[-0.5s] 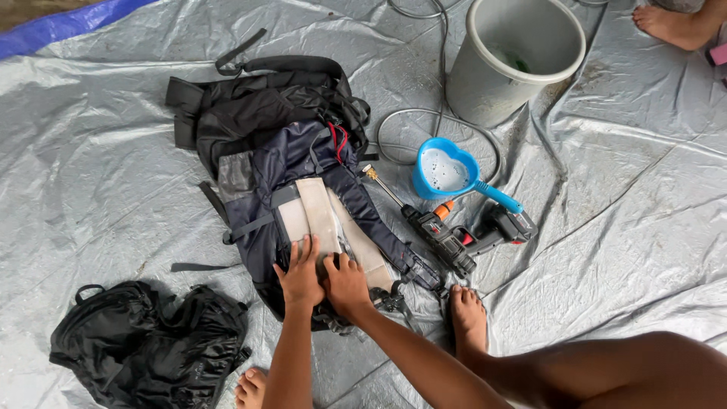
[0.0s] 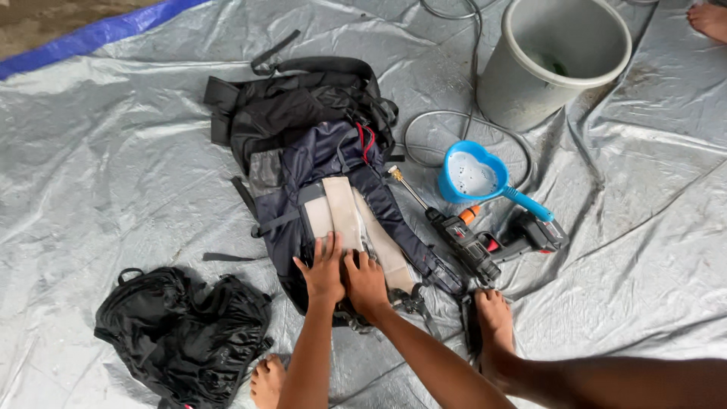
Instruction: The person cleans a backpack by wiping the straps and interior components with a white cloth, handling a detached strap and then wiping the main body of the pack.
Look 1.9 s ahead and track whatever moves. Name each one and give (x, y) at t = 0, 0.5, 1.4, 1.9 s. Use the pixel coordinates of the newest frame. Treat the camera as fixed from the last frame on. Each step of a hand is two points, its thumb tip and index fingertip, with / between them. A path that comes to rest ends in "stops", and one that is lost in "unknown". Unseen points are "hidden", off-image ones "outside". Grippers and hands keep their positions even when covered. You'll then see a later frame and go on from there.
off-white fabric strip: (343, 219) (345, 220) (339, 222) (286, 211)
left hand: (337, 275)/(340, 236) (365, 260)/(339, 231) (351, 263)/(333, 243) (304, 229)/(301, 216)
right hand: (350, 273)/(349, 252) (365, 254)/(366, 224) (362, 260)/(369, 235) (312, 264)/(301, 235)

